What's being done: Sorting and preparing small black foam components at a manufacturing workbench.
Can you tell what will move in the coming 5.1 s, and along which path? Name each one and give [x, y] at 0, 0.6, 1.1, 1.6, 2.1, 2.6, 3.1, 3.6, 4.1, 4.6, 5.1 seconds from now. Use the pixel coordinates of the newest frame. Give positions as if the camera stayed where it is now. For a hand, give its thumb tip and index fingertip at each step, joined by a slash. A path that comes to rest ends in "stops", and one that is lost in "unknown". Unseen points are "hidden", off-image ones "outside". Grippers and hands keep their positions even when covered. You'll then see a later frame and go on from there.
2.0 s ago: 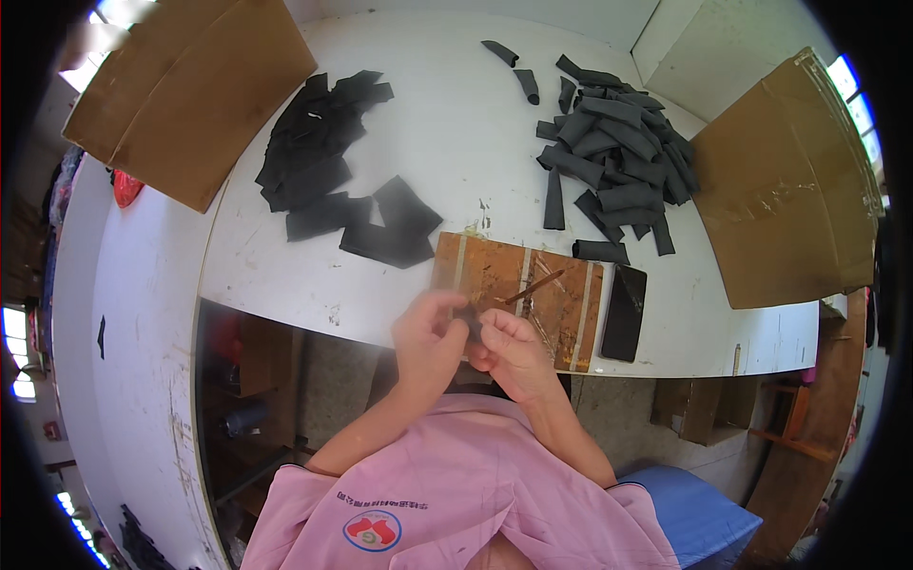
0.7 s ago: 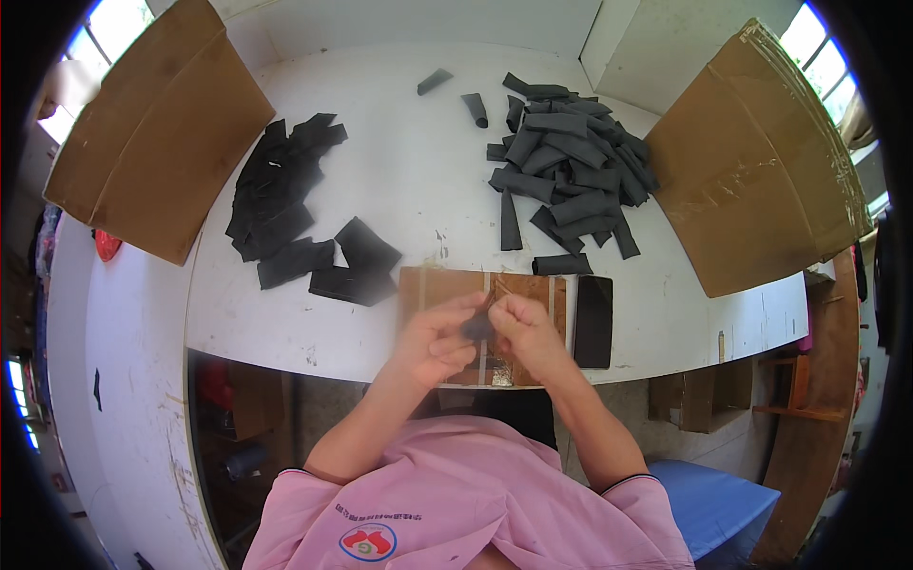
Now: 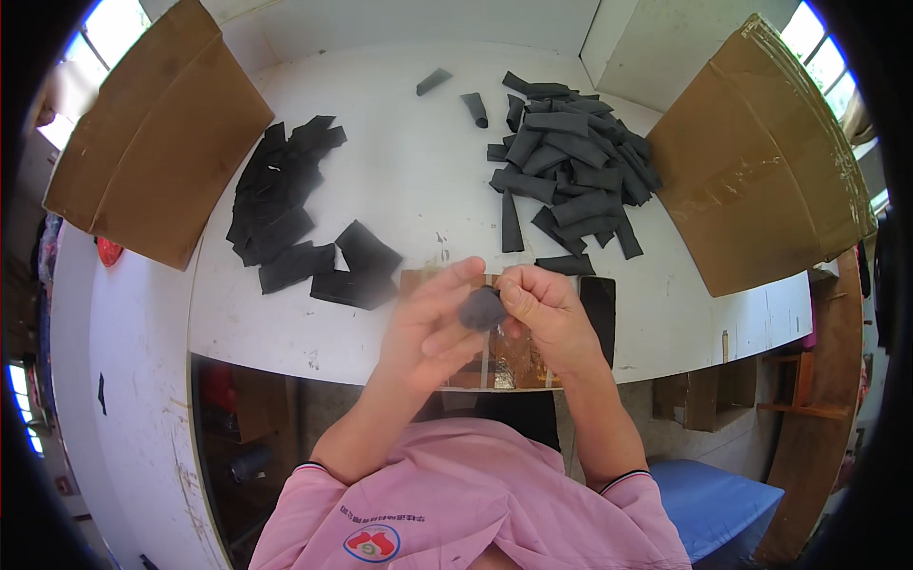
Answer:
black fabric sleeve piece: [481, 308] [481, 310] [481, 324] [469, 304] [504, 323] [495, 318] [467, 316] [604, 149] hidden hidden hidden
black fabric sleeve piece: [367, 249] [367, 249] [367, 249] [367, 249] [367, 249] [367, 249] [367, 249] [367, 249] [358, 237] [458, 368] [459, 375]
left hand: [455, 291]/[479, 267] [455, 298]/[466, 283] [464, 316]/[467, 298] [454, 310]/[458, 305] [514, 328]/[509, 323] [505, 323]/[504, 318] [437, 304]/[443, 300] [373, 250]/[362, 244] [349, 263]/[343, 259] [431, 400]/[431, 384] [445, 377]/[449, 367]
right hand: [505, 287]/[505, 309] [497, 293]/[495, 315] [485, 306]/[485, 320] [484, 323]/[502, 313] [493, 335]/[494, 330] [489, 333]/[488, 325] [473, 333]/[492, 332] [565, 213]/[547, 232] [468, 369]/[464, 379] [460, 358]/[460, 362] [469, 383]/[478, 375]

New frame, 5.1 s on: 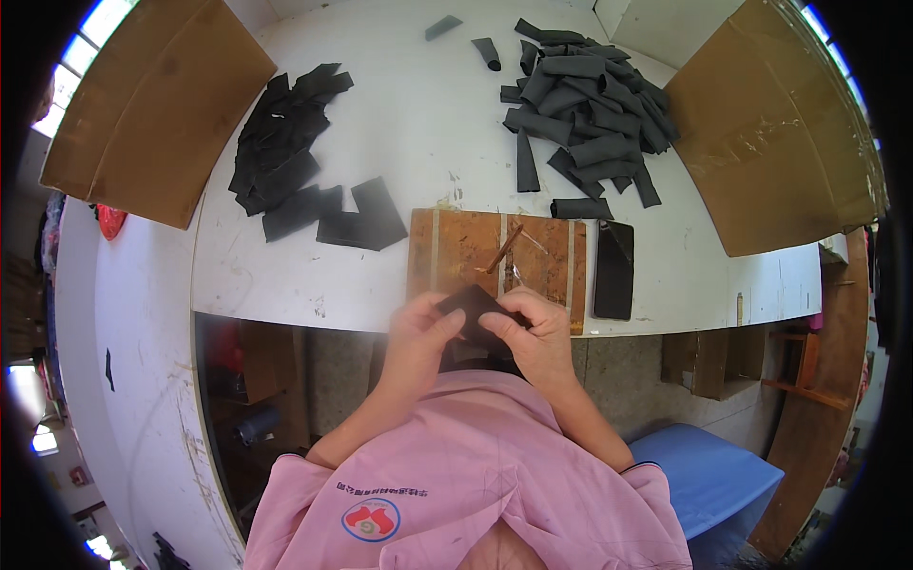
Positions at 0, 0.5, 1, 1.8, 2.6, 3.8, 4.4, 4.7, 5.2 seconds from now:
black fabric sleeve piece: [475, 312] [470, 333] [519, 286] [510, 269] [486, 316] [493, 346] [494, 252] [485, 244] [524, 246]
left hand: [459, 316]/[463, 305] [455, 320]/[460, 312] [455, 308]/[448, 308] [453, 285]/[451, 272] [435, 280]/[449, 262] [419, 343]/[454, 302] [462, 239]/[476, 225] [455, 225]/[474, 213] [490, 251]/[500, 237]
right hand: [485, 323]/[494, 315] [487, 331]/[492, 327] [461, 315]/[476, 299] [478, 290]/[473, 295] [454, 309]/[463, 316] [468, 308]/[470, 314] [501, 239]/[499, 257] [496, 228]/[499, 248] [521, 235]/[525, 231]

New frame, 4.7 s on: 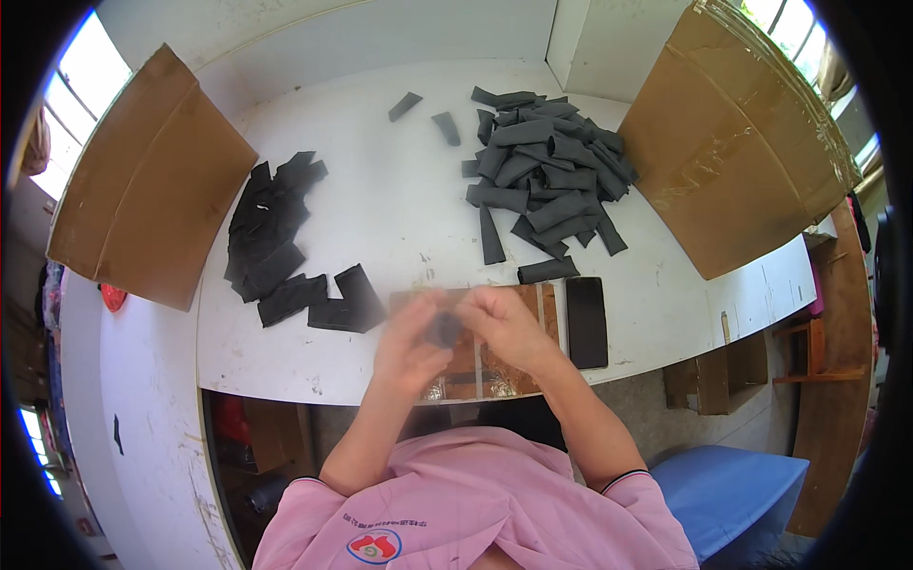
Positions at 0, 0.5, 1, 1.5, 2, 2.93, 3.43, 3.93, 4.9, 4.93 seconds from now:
black fabric sleeve piece: [445, 329] [476, 328] [455, 319] [481, 325] [476, 324] [454, 326] [477, 318] [523, 301] hidden hidden
black fabric sleeve piece: [359, 294] [359, 294] [359, 294] [359, 294] [359, 294] [359, 294] [359, 294] [380, 287] [392, 351] [393, 352]
left hand: [423, 311]/[439, 298] [453, 333]/[460, 320] [461, 331]/[462, 320] [492, 335]/[488, 330] [480, 329]/[487, 318] [427, 319]/[435, 309] [448, 314]/[450, 307] [371, 286]/[365, 291] [379, 389]/[384, 382] [379, 388]/[384, 383]
right hand: [458, 309]/[464, 326] [480, 314]/[484, 310] [466, 339]/[479, 334] [473, 341]/[473, 339] [470, 337]/[465, 328] [458, 344]/[474, 340] [476, 334]/[481, 329] [513, 315]/[511, 311] [407, 338]/[400, 339] [406, 337]/[399, 339]

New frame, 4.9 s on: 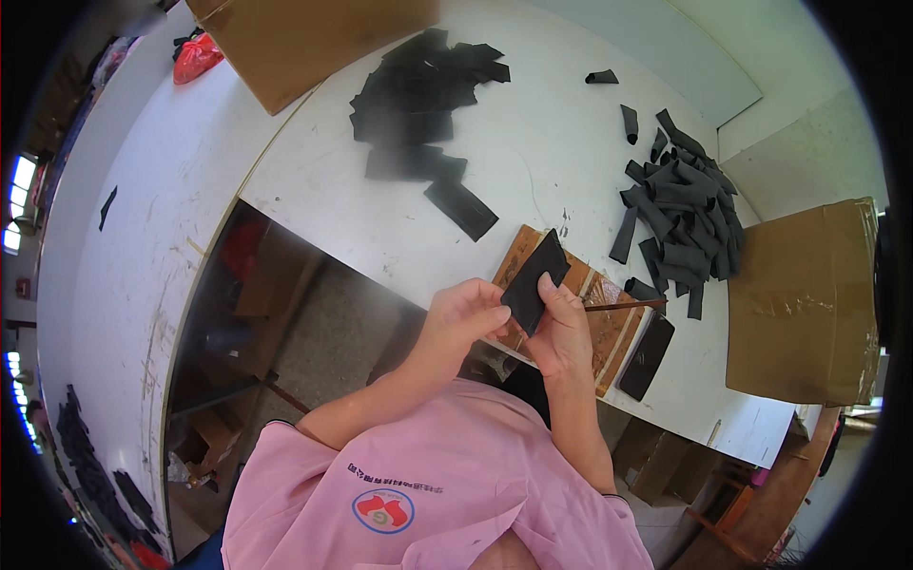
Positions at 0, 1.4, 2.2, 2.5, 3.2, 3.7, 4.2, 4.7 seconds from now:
black fabric sleeve piece: [536, 282] [471, 240] [475, 191] [477, 174] [521, 147] [560, 250] [580, 330] [604, 340]
left hand: [506, 310]/[509, 306] [478, 260]/[475, 252] [475, 216]/[469, 201] [487, 218]/[486, 201] [546, 188]/[547, 186] [556, 266]/[564, 231] [575, 336]/[591, 306] [599, 327]/[602, 319]
right hand: [547, 276]/[534, 272] [495, 270]/[494, 260] [494, 223]/[498, 213] [515, 210]/[519, 205] [580, 201]/[558, 192] [547, 281]/[553, 229] [600, 323]/[598, 326] [619, 328]/[616, 337]

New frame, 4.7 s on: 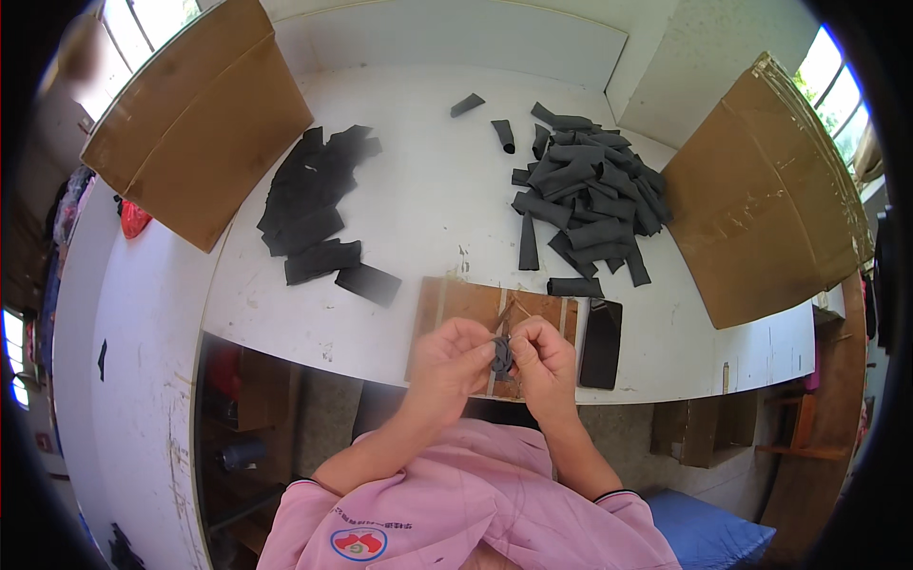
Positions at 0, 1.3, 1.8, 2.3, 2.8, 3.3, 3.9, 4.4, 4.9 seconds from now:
black fabric sleeve piece: [501, 356] [510, 327] [482, 329] [508, 325] [498, 323] [497, 316] [503, 320] [481, 313] [495, 314]
left hand: [487, 347]/[488, 338] [488, 316]/[493, 295] [468, 313]/[481, 297] [493, 316]/[494, 310] [485, 320]/[488, 311] [501, 323]/[517, 316] [516, 329]/[511, 321] [454, 296]/[467, 293] [470, 305]/[478, 299]
right hand: [514, 339]/[515, 349] [499, 301]/[501, 317] [492, 307]/[493, 323] [505, 336]/[511, 304] [493, 337]/[509, 331] [489, 331]/[495, 318] [492, 338]/[493, 330] [484, 334]/[507, 335] [490, 335]/[511, 337]

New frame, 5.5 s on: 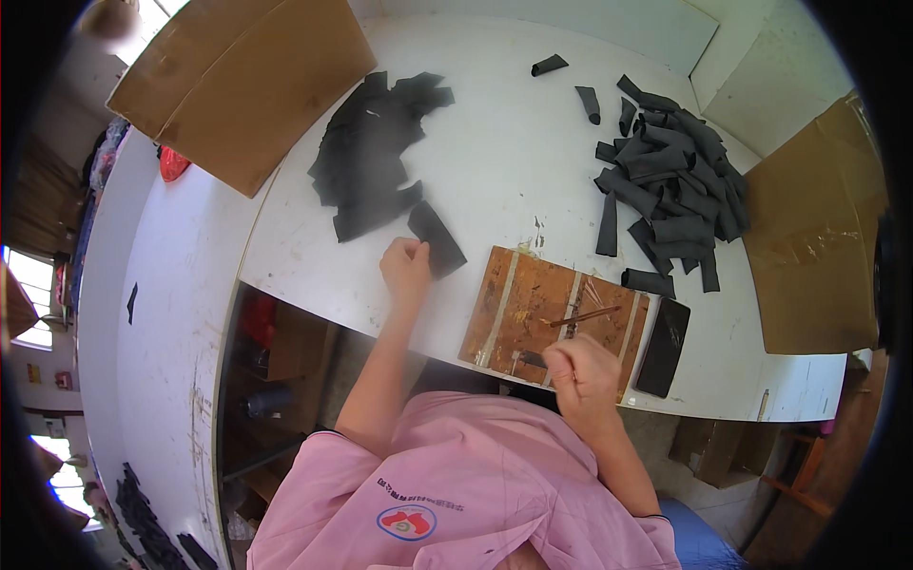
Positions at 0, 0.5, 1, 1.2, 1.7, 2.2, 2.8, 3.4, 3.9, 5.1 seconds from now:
black fabric sleeve piece: [437, 239] [533, 340] [548, 380] [546, 383] [547, 393] [542, 401] [538, 402] [574, 322] [525, 329] [532, 331]
pile of dark grey fabric sleeves: [672, 182] [672, 182] [672, 182] [672, 182] [672, 182] [672, 182] [672, 182] [672, 182] [678, 178] [674, 108]
left hand: [422, 251]/[411, 250] [519, 358]/[511, 323] [540, 353]/[543, 350] [533, 359]/[533, 359] [532, 346]/[534, 358] [515, 385]/[521, 380] [502, 380]/[511, 375] [529, 347]/[529, 338] [485, 325]/[489, 319] [493, 324]/[497, 317]
right hand: [558, 348]/[564, 340] [546, 347]/[546, 344] [563, 378]/[568, 374] [559, 381]/[564, 377] [553, 384]/[556, 381] [543, 389]/[545, 381] [531, 385]/[536, 375] [540, 348]/[552, 333] [629, 261]/[677, 229] [662, 213]/[670, 201]

